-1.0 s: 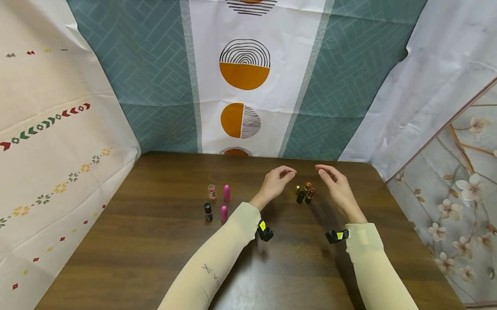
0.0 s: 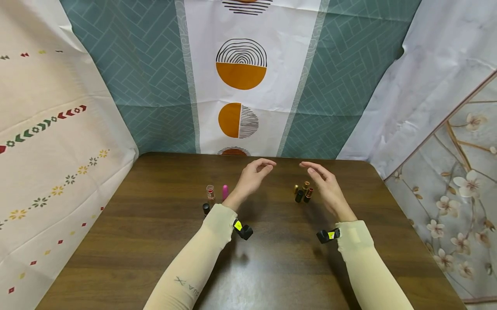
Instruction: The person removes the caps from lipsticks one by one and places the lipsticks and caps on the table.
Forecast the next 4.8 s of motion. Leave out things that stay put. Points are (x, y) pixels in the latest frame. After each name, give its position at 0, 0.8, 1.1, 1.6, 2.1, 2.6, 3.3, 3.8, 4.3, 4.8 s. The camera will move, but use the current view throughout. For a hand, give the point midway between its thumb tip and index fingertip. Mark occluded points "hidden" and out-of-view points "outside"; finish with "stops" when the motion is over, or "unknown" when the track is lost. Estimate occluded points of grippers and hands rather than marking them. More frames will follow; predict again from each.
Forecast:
pink lipstick: (224, 219) (224, 219) (224, 219) (224, 219) (224, 219) (224, 219) (224, 219) (227, 219) (235, 217) (249, 209)
pink lipstick cap: (223, 211) (223, 211) (223, 211) (223, 211) (223, 211) (223, 211) (225, 210) (226, 210) (233, 207) (245, 197)
left hand: (271, 166) (259, 169) (253, 172) (244, 180) (240, 188) (238, 196) (232, 212) (227, 212) (237, 208) (249, 198)
right hand: (303, 166) (288, 173) (286, 176) (278, 181) (269, 188) (262, 192) (257, 198) (258, 199) (255, 201) (251, 204)

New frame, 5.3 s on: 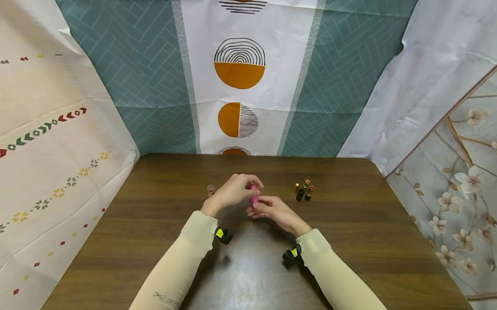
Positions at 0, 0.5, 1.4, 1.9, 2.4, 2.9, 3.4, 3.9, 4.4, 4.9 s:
pink lipstick: (255, 201) (259, 198) (259, 197) (262, 197) (261, 197) (259, 198) (263, 195) (268, 195) (272, 192) (274, 187)
pink lipstick cap: (255, 190) (259, 186) (260, 184) (263, 183) (262, 183) (259, 176) (257, 172) (263, 178) stops
left hand: (258, 191) (262, 184) (262, 179) (264, 178) (263, 179) (259, 171) (258, 166) (263, 171) (266, 172) (268, 174)
right hand: (249, 205) (254, 199) (255, 197) (258, 195) (257, 196) (256, 200) (258, 200) (264, 199) (268, 195) (270, 189)

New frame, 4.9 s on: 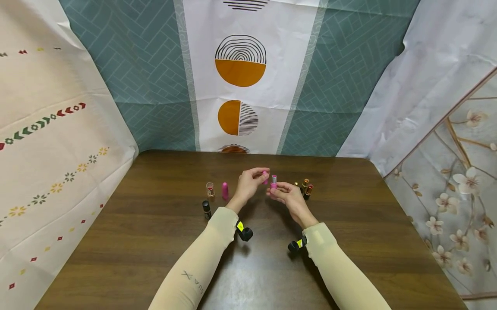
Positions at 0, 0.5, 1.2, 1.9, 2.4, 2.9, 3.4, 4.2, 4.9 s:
left hand: (267, 172) (266, 176) (268, 175) (266, 179) (264, 180) (263, 181) (262, 178) (256, 173) (255, 174)
right hand: (269, 188) (268, 188) (272, 181) (269, 184) (269, 184) (268, 185) (270, 185) (274, 175) (270, 180)

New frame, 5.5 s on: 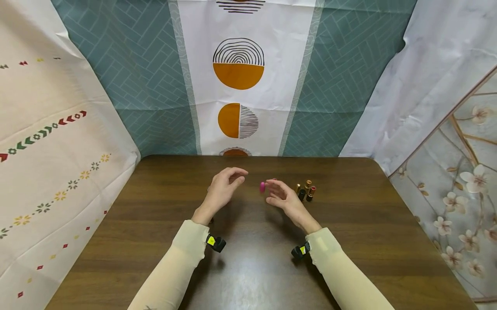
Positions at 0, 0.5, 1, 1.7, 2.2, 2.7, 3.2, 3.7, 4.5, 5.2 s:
pink lipstick: (227, 198) (227, 198) (227, 198) (227, 198) (228, 199) (231, 198) (240, 198) (250, 199) (262, 202) (268, 202)
pink lipstick cap: (226, 190) (226, 190) (226, 190) hidden hidden (229, 190) (237, 188) (248, 188) (263, 190) (269, 190)
left hand: (243, 177) (236, 176) (236, 182) (234, 187) (231, 191) (230, 189) (240, 187) (253, 187) (265, 186) (271, 185)
right hand: (265, 191) (259, 191) (254, 193) (250, 197) (249, 198) (248, 197) (246, 197) (247, 200) (258, 202) (264, 202)

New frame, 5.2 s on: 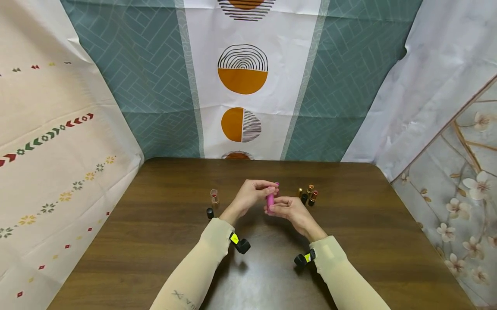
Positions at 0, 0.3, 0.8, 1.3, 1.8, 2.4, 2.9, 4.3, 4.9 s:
pink lipstick: (270, 205) (273, 202) (276, 203) (280, 199) (281, 196) (280, 194) (282, 196) (279, 198) (278, 198)
pink lipstick cap: (271, 193) (273, 191) (267, 183) (267, 187) (266, 190) (265, 192) (267, 198) stops
left hand: (274, 188) (276, 187) (268, 173) (269, 178) (266, 182) (268, 186) (270, 191) (271, 199) (270, 191)
right hand: (267, 206) (269, 204) (272, 208) (276, 202) (277, 198) (278, 197) (278, 201) (275, 203) (279, 197)

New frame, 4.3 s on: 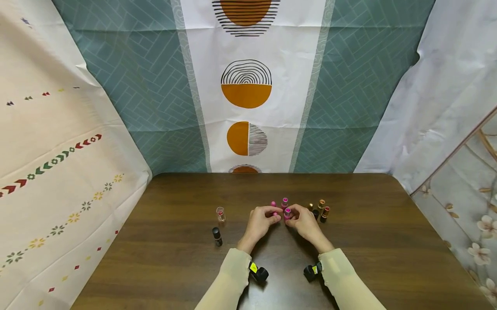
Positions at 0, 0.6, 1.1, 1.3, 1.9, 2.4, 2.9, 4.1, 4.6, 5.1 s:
left hand: (280, 214) (278, 207) (275, 200) (271, 197) (265, 199) (250, 198) (237, 202) (219, 231) (217, 229) (220, 224)
right hand: (284, 218) (288, 213) (291, 198) (288, 199) (278, 209) (270, 210) (261, 215) (247, 230) (240, 230) (240, 231)

